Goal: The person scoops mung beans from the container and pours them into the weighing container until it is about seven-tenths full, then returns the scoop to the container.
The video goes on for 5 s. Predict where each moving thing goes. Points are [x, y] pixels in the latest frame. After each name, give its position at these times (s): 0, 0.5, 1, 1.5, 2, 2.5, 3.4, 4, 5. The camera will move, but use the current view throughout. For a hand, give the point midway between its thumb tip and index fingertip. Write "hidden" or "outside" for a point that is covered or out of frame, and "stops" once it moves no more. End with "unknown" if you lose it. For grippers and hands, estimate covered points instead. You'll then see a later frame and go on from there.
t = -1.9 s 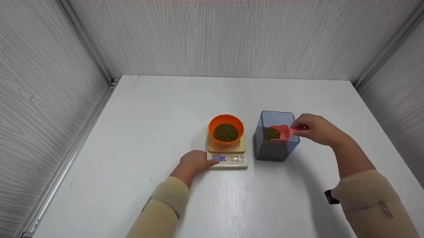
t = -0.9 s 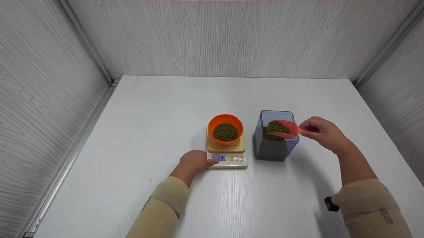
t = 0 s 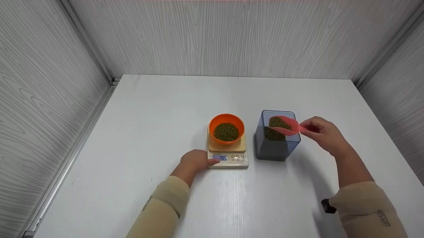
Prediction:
red plastic scoop: [286, 126] [276, 118] [264, 117] [261, 118] [259, 120] [257, 120] [249, 123] [242, 123] [245, 119]
right hand: [297, 126] [287, 118] [275, 116] [271, 117] [270, 117] [268, 117] [259, 121] [252, 119] [254, 116]

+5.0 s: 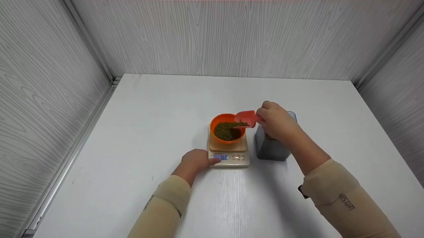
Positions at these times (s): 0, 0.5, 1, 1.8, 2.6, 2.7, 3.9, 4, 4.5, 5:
red plastic scoop: [246, 119] [251, 117] [263, 112] [287, 119] [273, 126] [272, 127] [273, 138] [274, 138] [275, 136] [278, 132]
right hand: [255, 116] [259, 114] [274, 111] [300, 115] [279, 121] [278, 122] [277, 134] [277, 135] [277, 133] [286, 128]

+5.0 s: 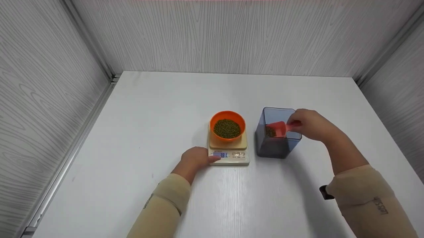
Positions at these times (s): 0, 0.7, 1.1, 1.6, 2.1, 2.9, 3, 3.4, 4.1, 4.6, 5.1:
red plastic scoop: [278, 130] [283, 128] [285, 127] [287, 125] [286, 123] [262, 116] [260, 117] [258, 117] [255, 119] [251, 118] [248, 118]
right hand: [286, 125] [292, 124] [295, 124] [297, 125] [296, 123] [274, 115] [271, 115] [268, 114] [265, 115] [261, 114] [258, 115]

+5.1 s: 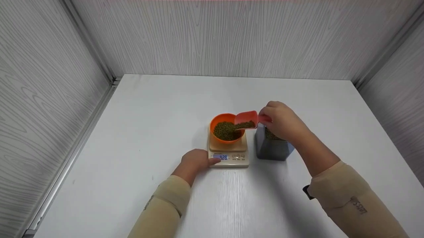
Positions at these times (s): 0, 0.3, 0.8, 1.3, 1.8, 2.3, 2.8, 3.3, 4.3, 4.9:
red plastic scoop: [248, 120] [245, 118] [243, 119] [251, 113] [283, 112] [282, 128] [280, 136] [276, 137] [274, 135] [278, 131]
right hand: [257, 117] [255, 116] [251, 116] [262, 111] [295, 106] [290, 120] [285, 127] [281, 130] [277, 131] [285, 126]

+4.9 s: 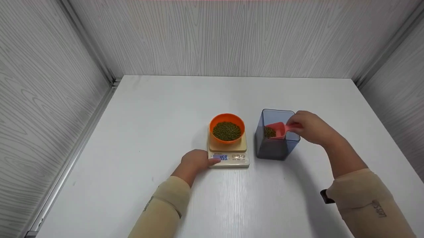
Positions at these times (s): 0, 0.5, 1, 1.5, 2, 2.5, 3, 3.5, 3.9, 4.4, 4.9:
red plastic scoop: [278, 131] [280, 130] [282, 130] [284, 129] [285, 125] [279, 118] [259, 118] [255, 117] [253, 117] [247, 113] [240, 116]
right hand: [285, 126] [289, 125] [294, 126] [295, 127] [295, 126] [290, 119] [271, 116] [266, 116] [263, 115] [258, 112] [250, 114]

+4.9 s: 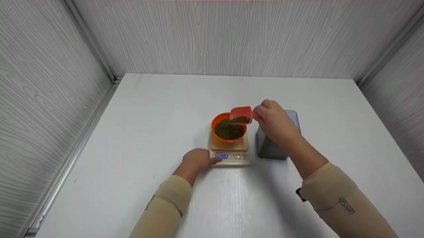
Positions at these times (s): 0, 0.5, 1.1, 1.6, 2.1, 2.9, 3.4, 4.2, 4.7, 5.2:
red plastic scoop: [242, 115] [239, 118] [251, 111] [276, 109] [286, 126] [280, 130] [280, 130] [275, 131] [274, 130] [279, 129]
left hand: [212, 159] [212, 158] [211, 159] [212, 158] [212, 158] [212, 158] [210, 156] [207, 151] stops
right hand: [252, 113] [249, 115] [263, 110] [289, 107] [296, 119] [284, 122] [286, 126] [279, 124] [279, 125] [287, 123]

